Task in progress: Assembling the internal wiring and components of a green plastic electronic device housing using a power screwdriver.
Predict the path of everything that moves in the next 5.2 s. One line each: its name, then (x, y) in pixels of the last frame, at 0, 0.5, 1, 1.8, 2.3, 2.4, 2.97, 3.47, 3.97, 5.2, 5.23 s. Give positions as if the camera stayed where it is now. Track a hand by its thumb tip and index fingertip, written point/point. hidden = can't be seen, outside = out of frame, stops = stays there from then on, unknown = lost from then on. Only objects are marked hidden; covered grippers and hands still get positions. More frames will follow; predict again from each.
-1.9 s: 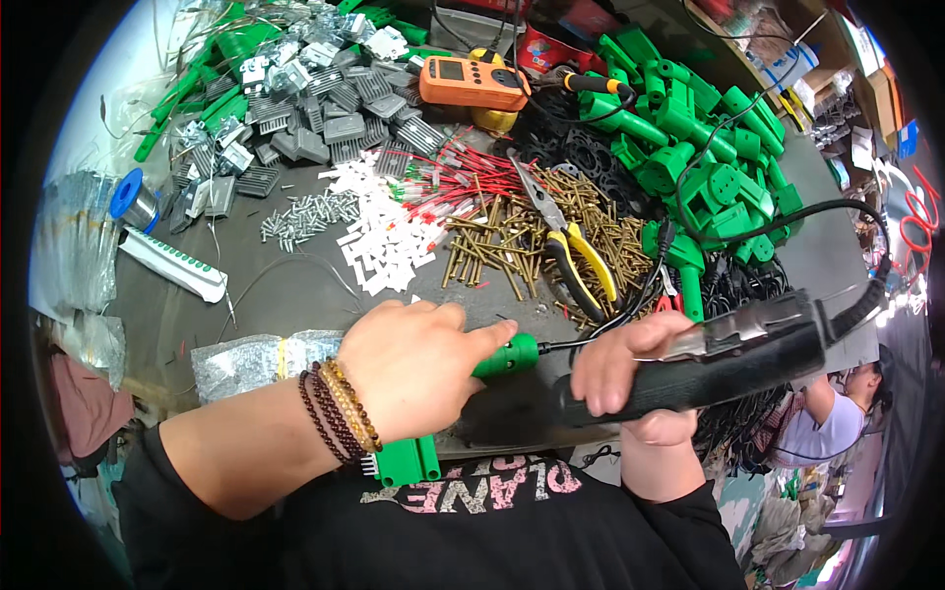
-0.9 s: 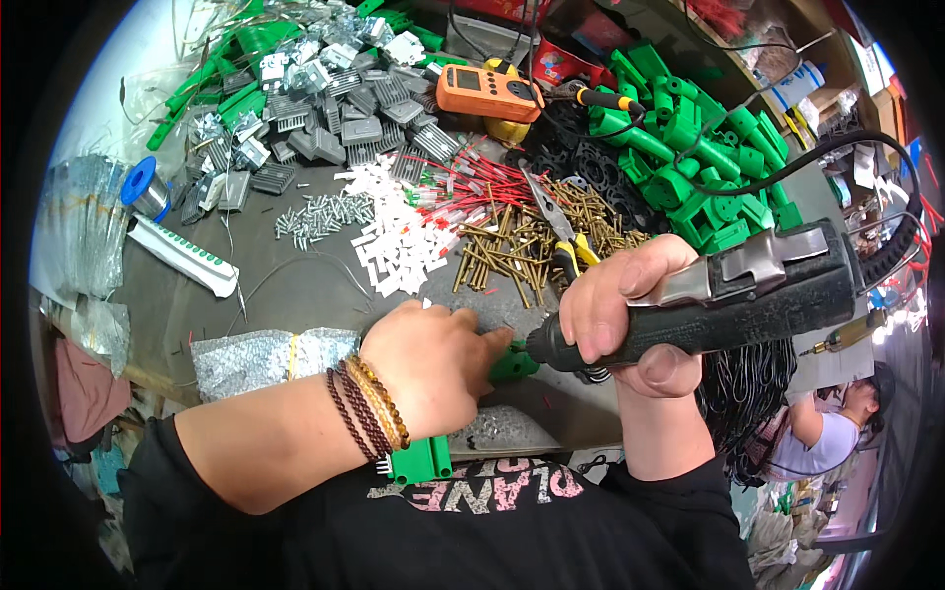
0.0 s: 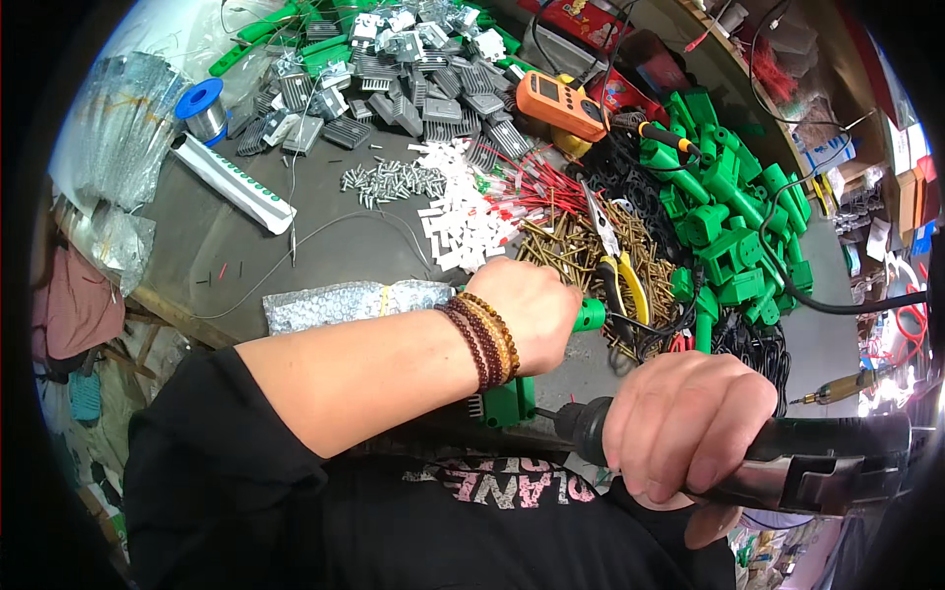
black power screwdriver: (753, 450) (720, 447) (700, 459) (715, 268) (701, 234) (692, 222) (724, 262) (654, 388) (642, 392) (647, 401) (647, 403)
green corded device with wrapped blade: (508, 386) (518, 389) (529, 385) (514, 372) (509, 356) (508, 353) (505, 366) (489, 361) (483, 365) (492, 375) (493, 376)
left hand: (552, 337)/(554, 308) (556, 342)/(550, 311) (569, 331)/(555, 317) (506, 365)/(500, 322) (505, 370)/(501, 325) (508, 368)/(497, 325) (462, 381)/(488, 323) (437, 385)/(480, 317) (437, 390)/(476, 322) (431, 393)/(490, 332) (433, 393)/(492, 332)
right hand: (683, 549)/(696, 479) (658, 540)/(647, 469) (615, 564)/(610, 498) (618, 371)/(621, 258) (661, 364)/(630, 238) (657, 353)/(620, 233) (749, 332)/(713, 222) (711, 394)/(707, 363) (700, 407)/(691, 376) (703, 422)/(702, 383) (703, 424)/(702, 388)

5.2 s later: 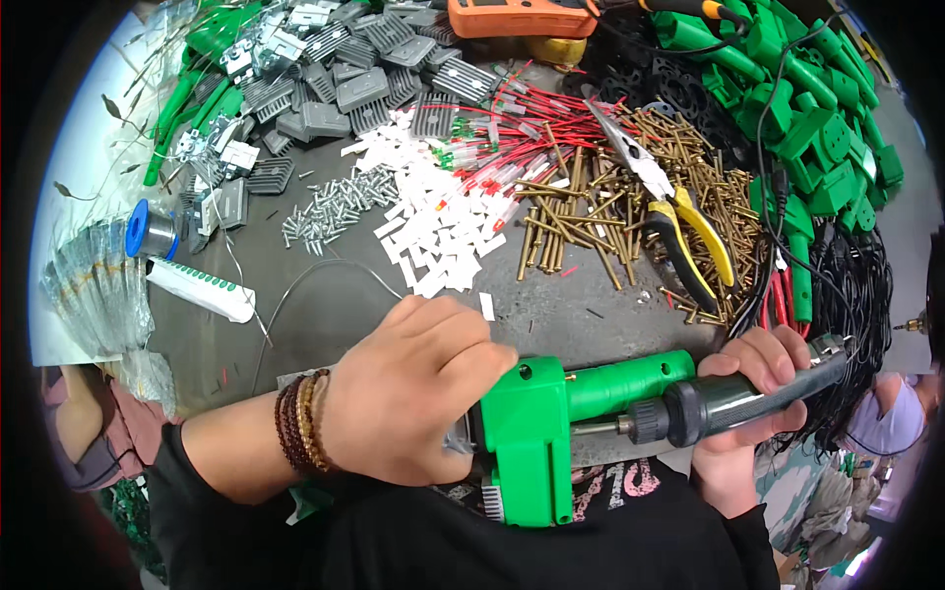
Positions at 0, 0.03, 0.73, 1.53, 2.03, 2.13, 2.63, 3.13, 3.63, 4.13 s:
black power screwdriver: (735, 398) (735, 399) (729, 416) (762, 377) (752, 362) (756, 367) (747, 355) (745, 357) (761, 355) (867, 255)
left hand: (462, 438)/(510, 360) (464, 439)/(511, 360) (466, 434)/(513, 358) (471, 436)/(513, 357) (472, 440)/(531, 350) (470, 442)/(532, 349) (470, 441)/(534, 349) (477, 441)/(526, 351) (485, 438)/(532, 341) (457, 287)/(459, 252)
right hand: (802, 430)/(805, 366) (802, 433)/(805, 372) (797, 454)/(806, 394) (824, 400)/(819, 345) (828, 381)/(818, 318) (829, 386)/(821, 326) (819, 367)/(807, 315) (820, 371)/(808, 308) (826, 408)/(833, 336) (868, 230)/(869, 219)

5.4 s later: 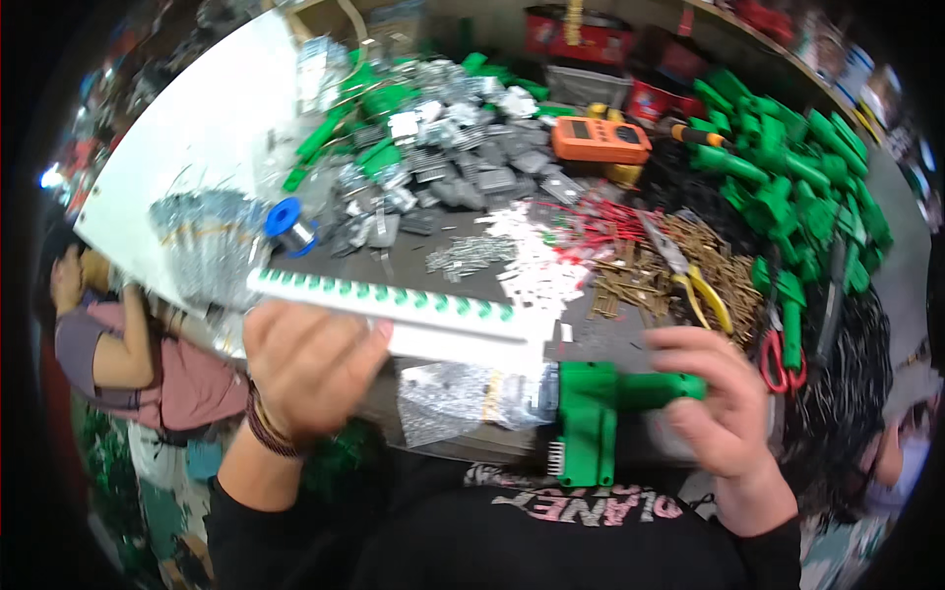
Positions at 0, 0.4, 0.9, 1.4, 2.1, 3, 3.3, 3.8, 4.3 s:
green corded device with wrapped blade: (588, 395) (588, 395) (588, 395) (588, 395) (584, 394) (542, 371) (535, 397) (473, 450) (337, 447)
white strip of green stickers: (399, 317) (500, 371) (541, 418) (465, 248) (405, 266) stops
left hand: (364, 350)/(377, 334) (481, 412)/(517, 397) (552, 432)/(566, 394) (483, 315)/(484, 263) (515, 422)/(533, 365) (461, 405)/(481, 366) (443, 417)/(460, 431) (378, 459)/(389, 475) (392, 505)/(380, 477)
right hand: (656, 407)/(657, 360) (631, 409)/(642, 346) (642, 431)/(648, 407) (615, 496)/(622, 493) (598, 502)/(604, 491) (807, 291)/(799, 279) (823, 302)/(825, 294) (812, 344)/(819, 336) (490, 487)/(447, 457)

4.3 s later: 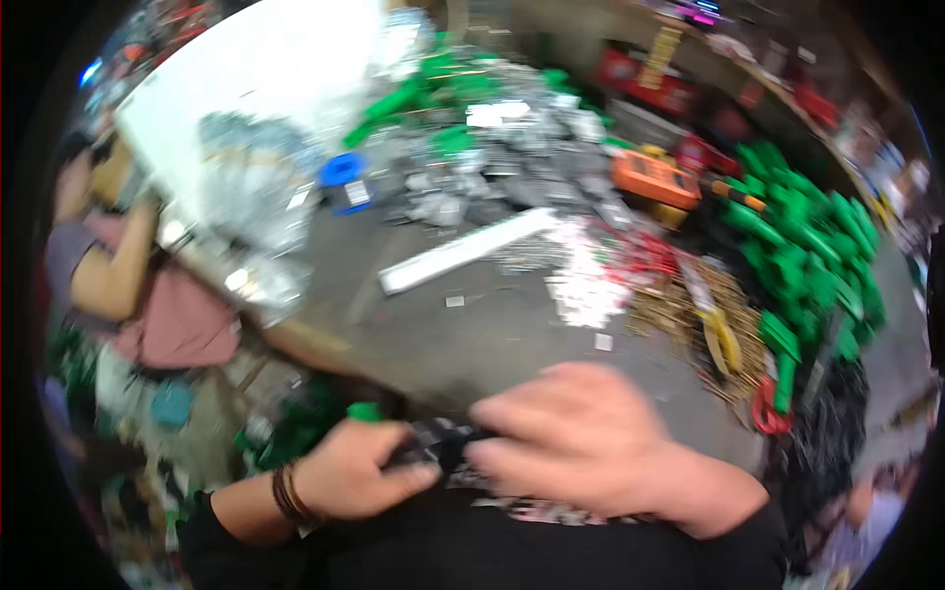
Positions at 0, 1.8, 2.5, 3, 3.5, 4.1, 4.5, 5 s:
green corded device with wrapped blade: (365, 416) (277, 460) (274, 464) (277, 470) (298, 469) (312, 472) hidden hidden
left hand: (411, 484)/(401, 454) (342, 494)/(343, 495) (312, 483)/(307, 488) (312, 493)/(308, 500) (341, 476)/(339, 487) (370, 506)/(361, 500) (325, 426)/(312, 419) (268, 206)/(254, 194)
right hand: (532, 476)/(506, 441) outside (321, 366)/(303, 355) (308, 363)/(307, 357) (303, 366)/(304, 364) (311, 361)/(305, 356) (310, 377)/(291, 369) (608, 454)/(596, 443)

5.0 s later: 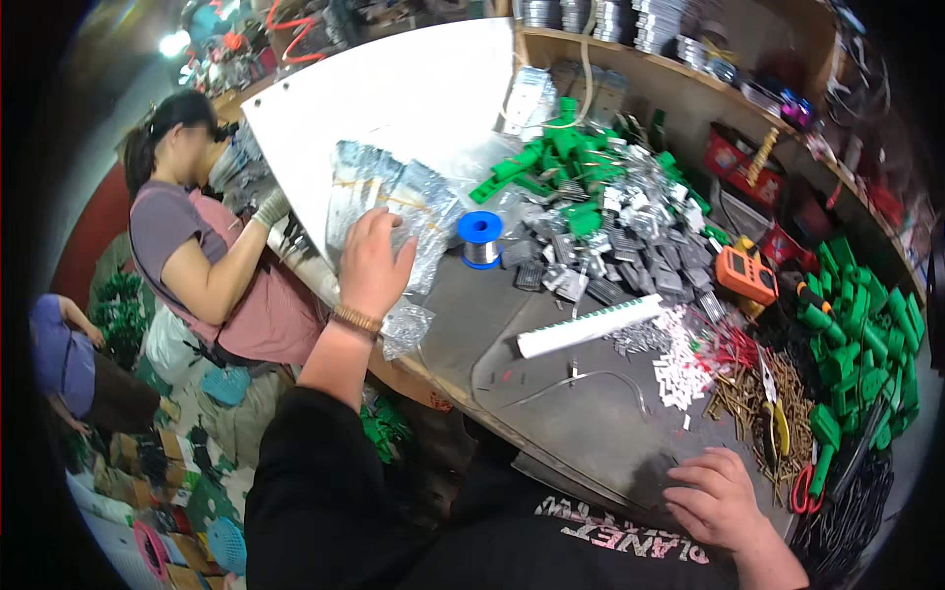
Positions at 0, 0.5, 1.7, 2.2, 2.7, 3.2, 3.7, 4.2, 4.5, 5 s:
bubble-wrapped blade with white wires: hidden (344, 191) (534, 425) (522, 424) (536, 431) (521, 425) (519, 433) (516, 438) (525, 449) (530, 458)
black gasket ring: hidden hidden (716, 464) (704, 467) (682, 470) (669, 465) (670, 474) (668, 476) hidden hidden
green plastic housing with handle: hidden (835, 434) (835, 434) (835, 434) (835, 434) (835, 434) (862, 438) (824, 426) stops
left hand: (408, 239)/(394, 223) (395, 200)/(380, 191) (695, 470)/(697, 466) (690, 472)/(689, 468) (679, 499)/(714, 440) (668, 498)/(694, 450) (667, 499)/(697, 452) (668, 506)/(697, 457) (670, 508)/(700, 460) (671, 496)/(708, 453)
right hand: (673, 510)/(668, 498) (789, 445)/(795, 439) (722, 485)/(724, 474) (707, 498)/(721, 479) (686, 504)/(696, 478) (775, 460)/(776, 459) (856, 442)/(875, 415) (823, 387)/(828, 370) (810, 350)/(819, 343) (824, 268)/(829, 241)

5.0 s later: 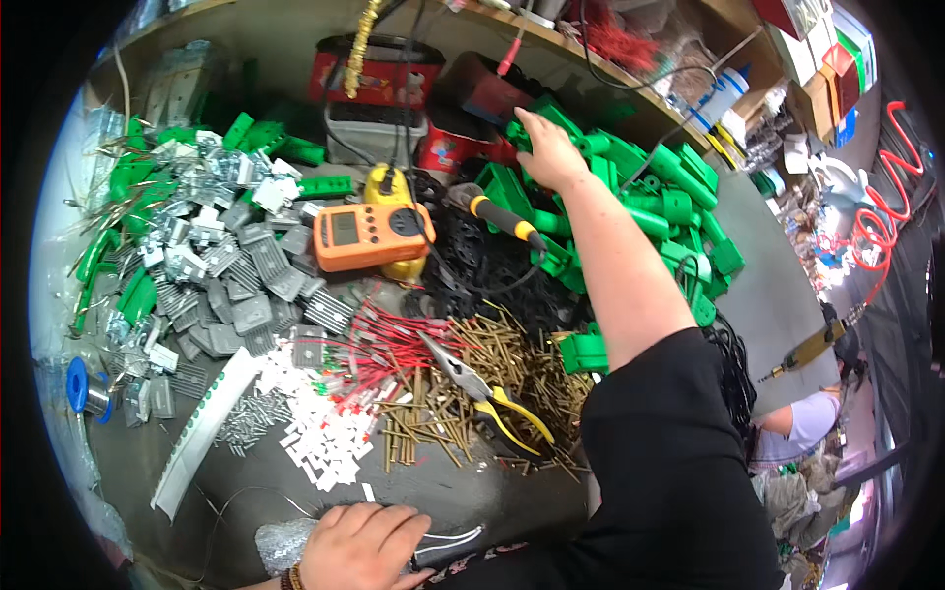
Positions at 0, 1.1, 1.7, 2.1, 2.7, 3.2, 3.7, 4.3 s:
bubble-wrapped blade with white wires: (300, 543) (304, 510) stops
green plastic housing with handle: (539, 133) (116, 392) (112, 394) outside (388, 577) (392, 587) (387, 575) (375, 583)
few long brass screws: hidden hidden (577, 389) (486, 508) (485, 566) (456, 555) (407, 587) (407, 578)
left hand: (421, 573)/(423, 521) (100, 440)/(114, 377) (71, 414)/(78, 364) outside/(312, 577) outside/(363, 560) outside/(375, 583) outside/(385, 564) outside/(379, 544)
right hand: (523, 152)/(522, 116) (557, 412)/(565, 401) (577, 402)/(579, 394) (499, 515)/(499, 506) (482, 579)/(480, 555) (452, 567)/(442, 551) outside (469, 581)/(434, 577)

